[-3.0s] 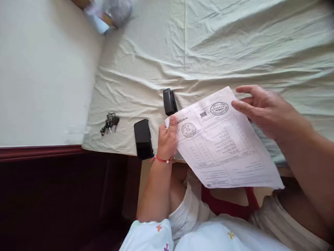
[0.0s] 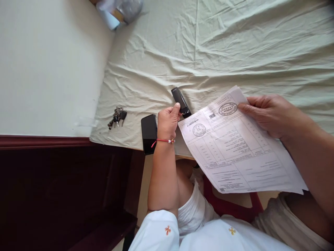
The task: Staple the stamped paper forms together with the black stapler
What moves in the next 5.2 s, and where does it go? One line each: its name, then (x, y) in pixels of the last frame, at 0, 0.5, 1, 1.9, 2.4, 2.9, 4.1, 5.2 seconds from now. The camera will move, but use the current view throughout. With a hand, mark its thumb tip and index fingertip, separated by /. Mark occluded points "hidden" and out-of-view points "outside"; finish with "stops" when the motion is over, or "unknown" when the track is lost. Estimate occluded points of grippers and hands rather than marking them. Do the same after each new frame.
stack of stamped paper forms: (237, 144) (237, 144) (242, 144) (251, 145) (252, 143) (250, 136) (236, 113) (237, 115)
left hand: (183, 98)/(180, 114) (191, 105)/(186, 121) (189, 109)/(179, 121) (191, 111)/(179, 119) (191, 111)/(179, 122) (178, 96)/(178, 115) (212, 110)/(210, 109) (203, 105)/(199, 99)
right hand: (237, 106)/(230, 111) (236, 109)/(229, 112) (242, 104)/(235, 107) (250, 104)/(245, 108) (251, 102)/(243, 105) (260, 96)/(251, 94) (262, 90)/(256, 83) (255, 99)/(249, 96)

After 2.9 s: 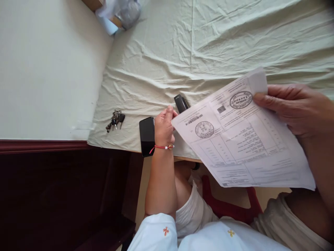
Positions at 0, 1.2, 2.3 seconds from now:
stack of stamped paper forms: (243, 136) (229, 115) (231, 117)
left hand: (174, 99)/(175, 118) (207, 112)/(206, 111) (198, 107)/(195, 102)
right hand: (250, 99)/(242, 97) (252, 93)/(247, 87) (247, 102)/(241, 98)

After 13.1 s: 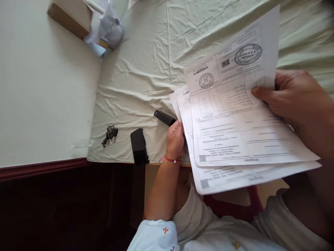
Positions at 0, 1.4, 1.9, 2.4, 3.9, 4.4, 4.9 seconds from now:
stack of stamped paper forms: (219, 143) (214, 137) (217, 128) (206, 137) (217, 123) (221, 118) (224, 143)
left hand: (189, 119)/(192, 120) (183, 120)/(188, 118) (184, 120)/(188, 118) (184, 120)/(188, 120) (179, 123)/(185, 119) (179, 126)/(184, 116) (186, 124)/(187, 119)

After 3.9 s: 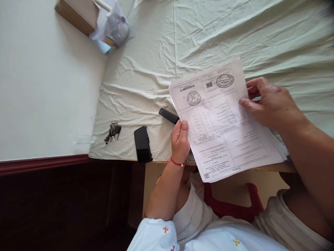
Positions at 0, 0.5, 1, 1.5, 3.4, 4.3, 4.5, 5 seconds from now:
stack of stamped paper forms: (223, 122) (228, 116) (230, 142) (223, 143) (208, 137) (175, 77) (187, 79) (181, 72)
left hand: (186, 120)/(191, 117) (187, 123)/(191, 114) (192, 122)/(193, 117) (191, 123)/(193, 118) (171, 124)/(174, 119) (163, 136)/(149, 118) (182, 140)/(175, 124) (179, 132)/(173, 120)
right hand: (242, 102)/(243, 91) (241, 103)/(237, 96) (235, 108)/(233, 101) (249, 84)/(242, 75) unknown

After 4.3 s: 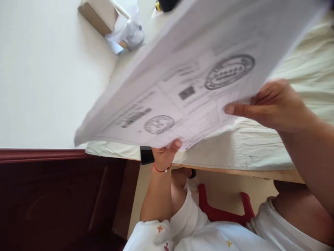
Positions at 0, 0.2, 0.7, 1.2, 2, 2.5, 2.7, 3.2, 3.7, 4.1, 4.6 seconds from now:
stack of stamped paper forms: (201, 91) (207, 92) (203, 86) (211, 94) (219, 147) (222, 148) (221, 147) (220, 146) (220, 145) (220, 145) (224, 147)
left hand: (180, 138)/(168, 121) (194, 143)/(187, 128) (192, 136)/(186, 124) (184, 137)/(184, 127) (183, 133)/(177, 120) (171, 123)/(182, 120) (168, 123)/(180, 116) (179, 127)/(180, 120) (171, 124)/(180, 118) (164, 125)/(179, 124) (179, 123)/(180, 128)
right hand: (226, 109)/(222, 99) (230, 114)/(225, 102) (227, 112)/(223, 104) (225, 113)/(219, 102) (232, 143)/(227, 146) (232, 143)/(227, 144) (232, 142)/(228, 144) (232, 144)/(228, 146) (230, 144)/(226, 146) (231, 143)/(226, 145) (234, 138)/(229, 135)

